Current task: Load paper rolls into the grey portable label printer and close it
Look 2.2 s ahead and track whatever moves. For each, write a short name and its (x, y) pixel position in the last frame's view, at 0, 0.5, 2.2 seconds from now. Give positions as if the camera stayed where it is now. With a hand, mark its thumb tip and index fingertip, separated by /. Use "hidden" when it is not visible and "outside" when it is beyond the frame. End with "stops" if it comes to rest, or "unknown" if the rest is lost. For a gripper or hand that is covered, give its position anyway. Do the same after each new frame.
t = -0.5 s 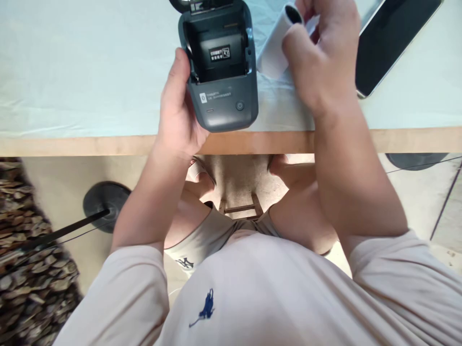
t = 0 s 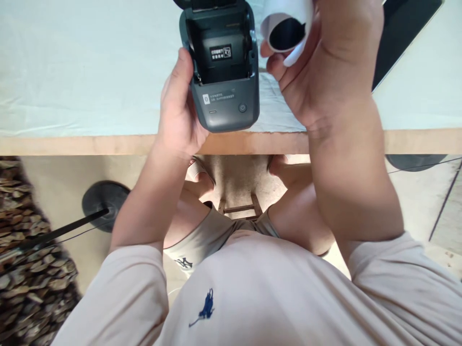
grey portable label printer: (222, 70) hidden (232, 85)
white paper roll with wide black core: (269, 35) (253, 25) (241, 48)

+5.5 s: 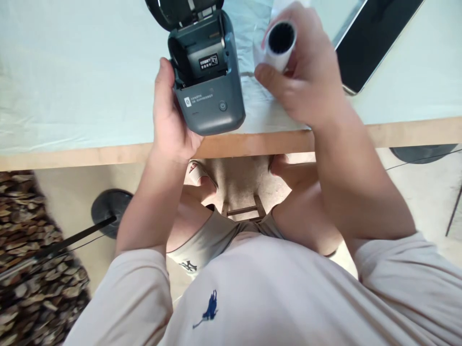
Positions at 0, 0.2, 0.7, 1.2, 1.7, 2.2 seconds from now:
grey portable label printer: (206, 75) (206, 75) (212, 75) (213, 77) (212, 76) (217, 78)
white paper roll with narrow core: hidden hidden (286, 7) outside outside outside
white paper roll with wide black core: (278, 46) (264, 58) (261, 71) stops
left hand: (161, 40)/(198, 37) (152, 36)/(198, 38) (156, 34)/(211, 49) (156, 44)/(207, 49) (158, 34)/(209, 55) (160, 32)/(211, 49)
right hand: (257, 70)/(258, 47) (252, 89)/(251, 52) (290, 58)/(276, 14) outside outside outside

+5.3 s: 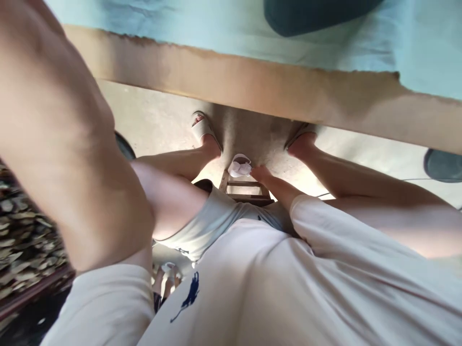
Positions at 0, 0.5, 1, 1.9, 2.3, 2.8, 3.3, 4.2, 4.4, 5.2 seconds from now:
white paper roll with narrow core: (240, 168) (240, 168) (239, 168) (354, 261) (297, 170) (309, 160) (318, 135) (299, 167) (277, 133) (260, 134)

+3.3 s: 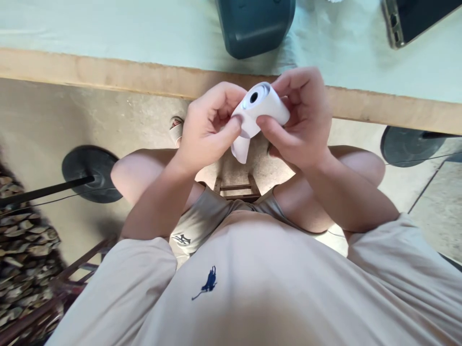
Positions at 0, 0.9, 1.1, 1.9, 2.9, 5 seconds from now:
white paper roll with narrow core: (263, 106) (254, 122) (236, 100) (230, 109) (248, 139) (248, 118)
left hand: (251, 113)/(243, 107) (249, 133)/(260, 103) (224, 120)/(249, 72) (229, 130)/(232, 78) (242, 158)/(257, 117) (252, 129)/(251, 117)
right hand: (261, 121)/(267, 95) (256, 135)/(249, 103) (252, 144)/(257, 88) (227, 160)/(232, 154) (246, 148)/(253, 129) unknown

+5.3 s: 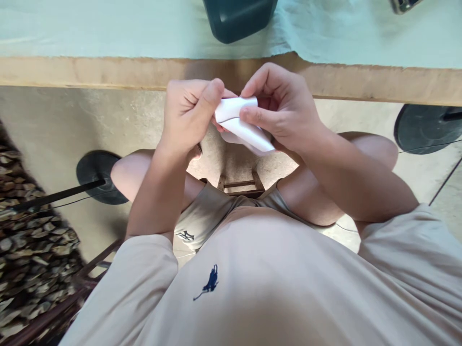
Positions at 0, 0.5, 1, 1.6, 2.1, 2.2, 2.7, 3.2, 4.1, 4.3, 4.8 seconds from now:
white paper roll with narrow core: (237, 111) (238, 107) (233, 94) (213, 59) (209, 53) (222, 69) (235, 91) (235, 97) (238, 106) (238, 103) (252, 82)
left hand: (229, 94)/(243, 99) (239, 108)/(247, 96) (233, 111)/(236, 80) (213, 75)/(206, 43) (215, 92)/(192, 40) (229, 100)/(216, 62) (234, 96)/(235, 78) (238, 108)/(242, 68) (237, 95)/(245, 95) (242, 104)/(244, 88) (238, 120)/(230, 105)
right hand: (235, 111)/(248, 99) (237, 108)/(250, 99) (250, 83)/(244, 91) (240, 147)/(231, 128) (241, 153)/(243, 146) (251, 116)/(261, 103) (242, 101)/(239, 83) (245, 89)/(234, 78) (245, 108)/(237, 101) (247, 105)/(239, 97) (262, 101)/(253, 83)

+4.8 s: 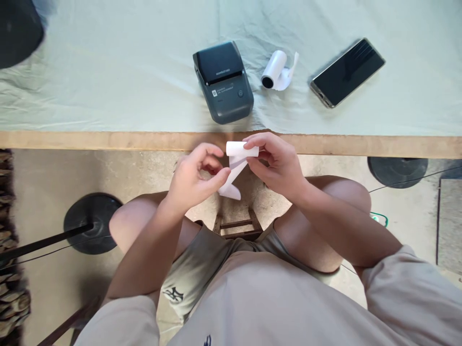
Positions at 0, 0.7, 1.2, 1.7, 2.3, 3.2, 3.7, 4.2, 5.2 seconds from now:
white paper roll with narrow core: (242, 149) (233, 159) (237, 156) (237, 161) (232, 158) (200, 145) (182, 133) (200, 162) (226, 157)
left hand: (233, 174)/(227, 164) (237, 168)/(235, 158) (240, 171)/(235, 148) (239, 169)/(240, 151) (236, 175)/(232, 150) (211, 164)/(185, 137) (186, 179)/(158, 129) (193, 175)/(180, 135) (220, 171)/(221, 147)
right hand: (250, 161)/(243, 150) (240, 171)/(233, 162) (237, 168)/(236, 153) (236, 170)/(236, 153) (236, 175)/(237, 162) (214, 212)/(209, 175) (228, 180)/(220, 167) (228, 171)/(222, 165) (231, 164)/(227, 138)

